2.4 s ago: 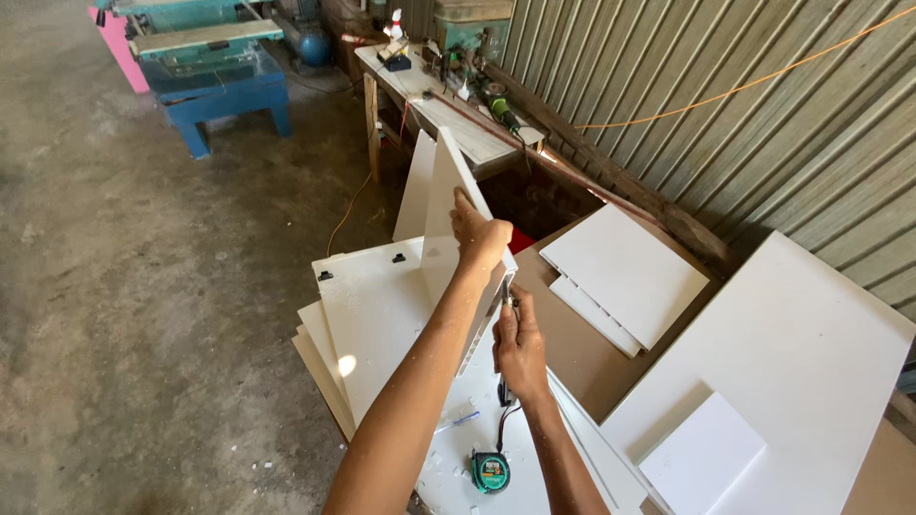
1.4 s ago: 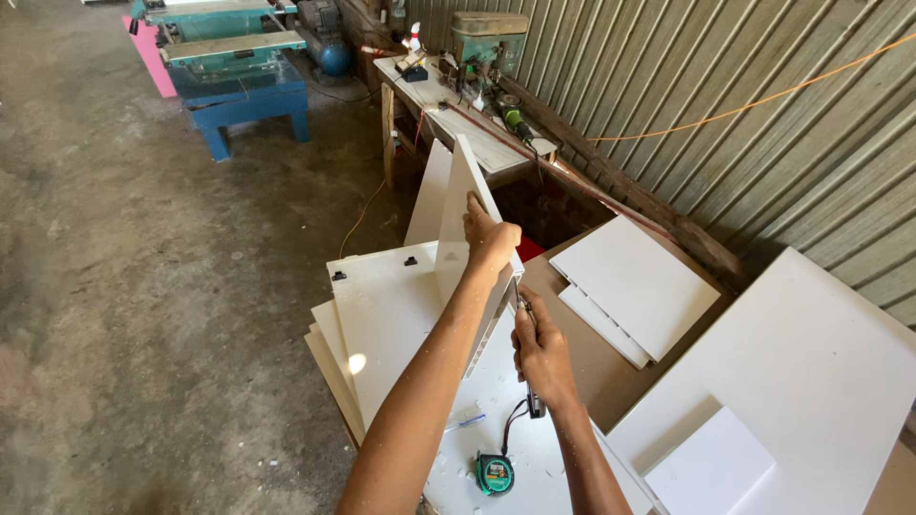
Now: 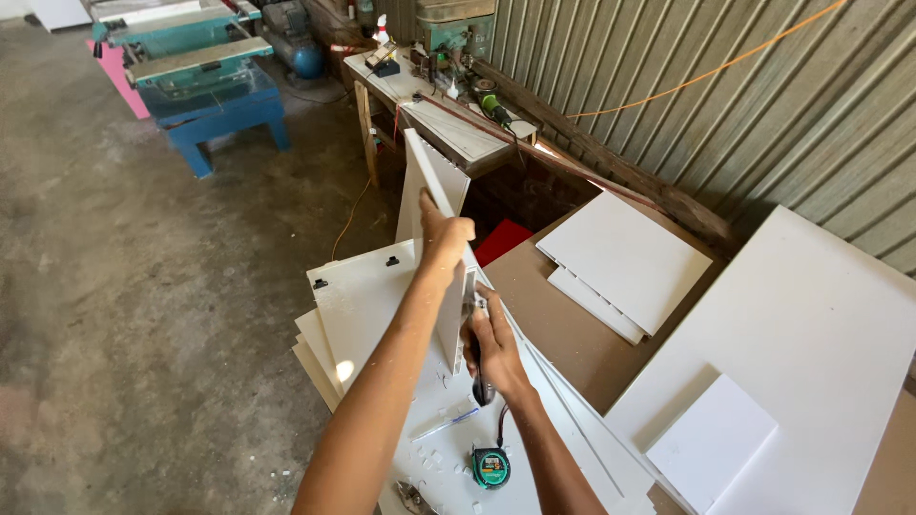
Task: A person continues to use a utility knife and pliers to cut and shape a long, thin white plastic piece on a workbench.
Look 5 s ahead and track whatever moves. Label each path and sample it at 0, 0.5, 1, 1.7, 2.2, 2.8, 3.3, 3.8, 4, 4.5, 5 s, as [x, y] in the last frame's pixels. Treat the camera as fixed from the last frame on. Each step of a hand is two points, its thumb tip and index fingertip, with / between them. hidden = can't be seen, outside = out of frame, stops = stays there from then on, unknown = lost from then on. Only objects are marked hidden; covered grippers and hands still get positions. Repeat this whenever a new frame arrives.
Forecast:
right hand: [482, 319]/[471, 294] [478, 316]/[465, 292] [482, 315]/[469, 294] [482, 310]/[471, 293] [481, 318]/[468, 294] [474, 325]/[466, 294] [469, 326]/[456, 294] stops

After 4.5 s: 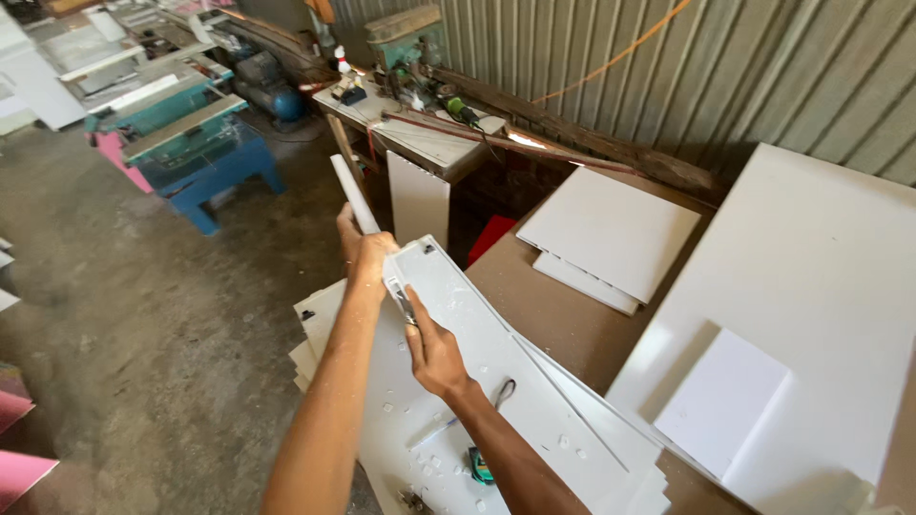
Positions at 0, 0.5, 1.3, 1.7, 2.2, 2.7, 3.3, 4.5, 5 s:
white hollow plastic panel: [376, 249] [374, 250] [374, 247] [377, 252] [389, 261] [389, 254] [381, 252] [394, 253] [396, 251]
black and silver utility knife: [422, 339] [421, 340] [422, 341] [425, 343] [463, 380] [465, 381] [458, 365] stops
left hand: [401, 251]/[351, 206] [397, 254]/[350, 209] [397, 254]/[348, 208] [399, 252]/[350, 208] [412, 238]/[365, 198] [418, 228]/[420, 198] [412, 229]/[414, 200] stops
right hand: [415, 334]/[408, 296] [415, 333]/[403, 300] [417, 338]/[407, 304] [416, 333]/[405, 301] [455, 357]/[449, 327] [452, 356]/[445, 335] [449, 344]/[446, 333] [447, 350]/[442, 332] [447, 351]/[439, 332]

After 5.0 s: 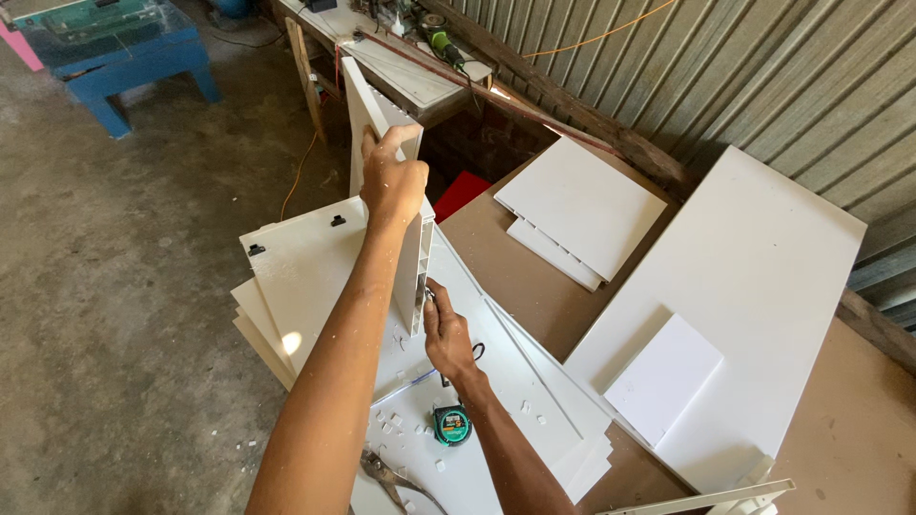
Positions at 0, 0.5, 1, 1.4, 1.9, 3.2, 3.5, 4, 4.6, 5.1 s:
white hollow plastic panel: [394, 193] [401, 186] [404, 187] [398, 185] [391, 184] [354, 195] [347, 201] [349, 198] [339, 201] [337, 201]
black and silver utility knife: [438, 329] [439, 331] [439, 328] [436, 327] [435, 341] [414, 337] stops
left hand: [417, 175]/[422, 129] [425, 177]/[429, 126] [435, 174]/[435, 123] [412, 183]/[423, 131] [405, 186]/[410, 130] [380, 204]/[345, 149] [372, 213]/[332, 159] [376, 208]/[345, 152] [363, 210]/[334, 159] [362, 215]/[333, 163]
right hand: [432, 313]/[423, 290] [434, 316]/[426, 290] [434, 314]/[425, 289] [427, 308]/[421, 288] [422, 324]/[415, 295] [405, 316]/[394, 291] [400, 323]/[391, 295] [401, 318]/[392, 298] stops

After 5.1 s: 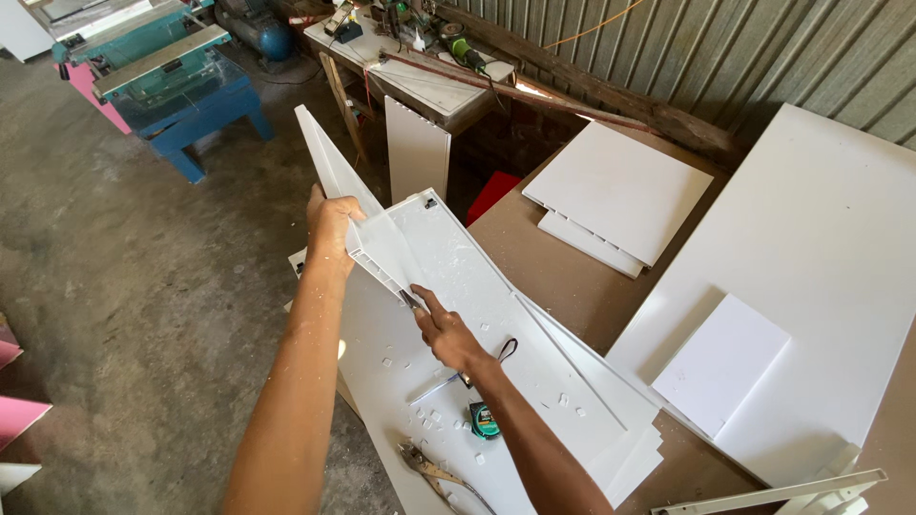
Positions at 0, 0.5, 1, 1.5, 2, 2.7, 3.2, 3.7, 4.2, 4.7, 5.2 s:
white hollow plastic panel: [351, 217] [352, 218] [361, 216] [353, 218] [355, 217] [359, 214] [360, 215] [360, 211] [364, 211] [366, 210] [372, 208]
left hand: [372, 228]/[345, 184] [378, 224]/[347, 181] [384, 222]/[353, 179] [376, 227]/[346, 181] [379, 224]/[347, 179] [386, 221]/[352, 179] [385, 220]/[349, 177] [390, 220]/[352, 176] [389, 221]/[353, 176] [395, 217]/[358, 171] [401, 210]/[360, 169]

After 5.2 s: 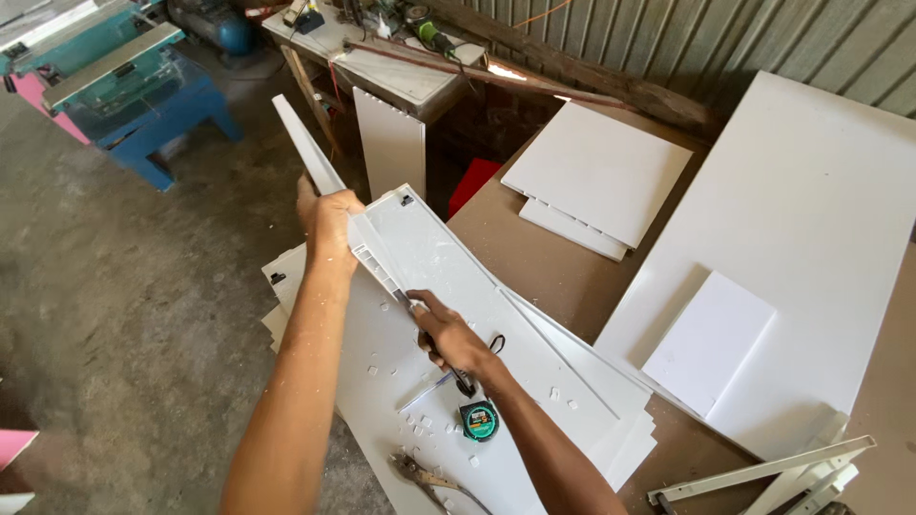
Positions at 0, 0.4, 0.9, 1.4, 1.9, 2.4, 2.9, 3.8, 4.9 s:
white hollow plastic panel: [341, 212] [343, 212] [342, 212] [347, 212] [360, 214] [359, 217] [335, 227] [319, 221] [344, 233]
black and silver utility knife: [437, 346] [431, 344] [426, 346] [429, 353] [429, 349] [430, 350] [437, 371] [416, 336] [512, 424]
left hand: [371, 213]/[324, 171] [371, 211]/[326, 170] [378, 214]/[320, 168] [378, 210]/[324, 163] [394, 201]/[331, 162] [382, 202]/[326, 166] [353, 224]/[302, 182] [348, 232]/[307, 185] [375, 181]/[389, 170]
right hand: [417, 315]/[406, 309] [418, 320]/[411, 315] [414, 316]/[406, 306] [420, 324]/[412, 319] [428, 315]/[418, 298] [429, 318]/[420, 302] [430, 353]/[421, 327] [404, 322]/[389, 295] [514, 427]/[519, 380]

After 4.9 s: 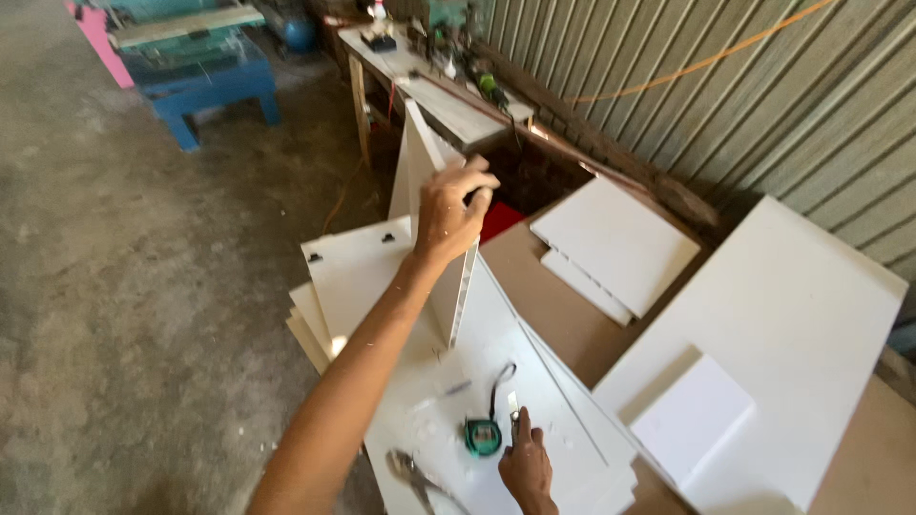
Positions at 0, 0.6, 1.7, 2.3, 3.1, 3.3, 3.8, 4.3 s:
white hollow plastic panel: [444, 229] [424, 224] [426, 252] [434, 234] [460, 217] [458, 216] [454, 216] [448, 217]
black and silver utility knife: [520, 446] [522, 470] [527, 476] [510, 453] [487, 360] stops
left hand: [485, 193]/[499, 187] [443, 241]/[440, 187] [353, 258]/[320, 225] [422, 249]/[426, 224] [474, 204]/[447, 129] [478, 217]/[437, 171] [481, 224]/[460, 209] [470, 222]/[457, 210]
right hand: [511, 454]/[524, 410] [511, 468]/[523, 432] [572, 348]/[548, 354] [507, 440]/[500, 434] [482, 344]/[474, 322] [481, 337]/[474, 313] [473, 327]/[468, 302] [477, 327]/[466, 306]

